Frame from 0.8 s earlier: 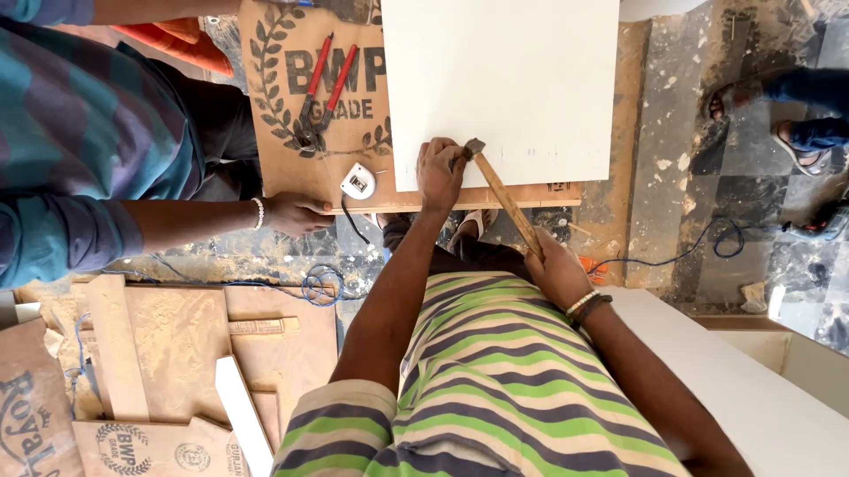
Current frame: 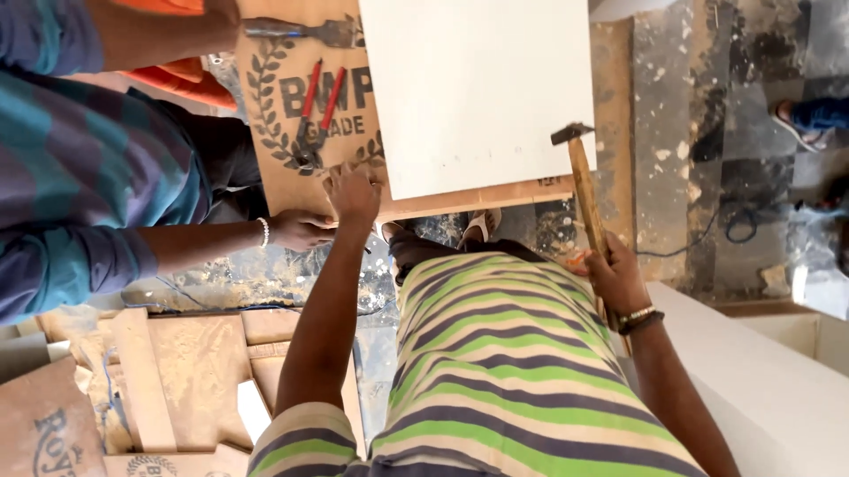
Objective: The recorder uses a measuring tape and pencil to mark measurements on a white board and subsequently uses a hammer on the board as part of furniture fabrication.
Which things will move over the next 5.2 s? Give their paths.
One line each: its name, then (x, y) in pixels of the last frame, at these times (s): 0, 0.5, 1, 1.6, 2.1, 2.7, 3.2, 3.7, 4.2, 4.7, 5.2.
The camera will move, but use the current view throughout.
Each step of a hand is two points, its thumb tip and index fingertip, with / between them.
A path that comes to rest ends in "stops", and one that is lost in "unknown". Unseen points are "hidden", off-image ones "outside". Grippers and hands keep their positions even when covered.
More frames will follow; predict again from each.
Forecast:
wooden-handled hammer: (586, 205) (581, 206) (588, 218) (591, 239) (585, 227) (586, 234) (578, 231) (574, 231) (537, 207) stops
small metal nail: hidden hidden hidden (486, 142) (506, 145) (507, 146) (507, 149) stops
left hand: (377, 183)/(368, 178) (374, 177)/(364, 170) (466, 180)/(468, 170) (496, 141)/(500, 142) (503, 148)/(502, 146) (502, 149)/(502, 145) (502, 152)/(502, 148) stops
right hand: (588, 253)/(588, 248) (580, 252)/(583, 255) (584, 264)/(585, 264) (585, 288)/(586, 288) (584, 272)/(583, 260) (582, 279)/(582, 276) (577, 277)/(575, 270) (575, 276)/(577, 257) (547, 261)/(559, 234) (547, 261)/(554, 238) (548, 260)/(555, 243)

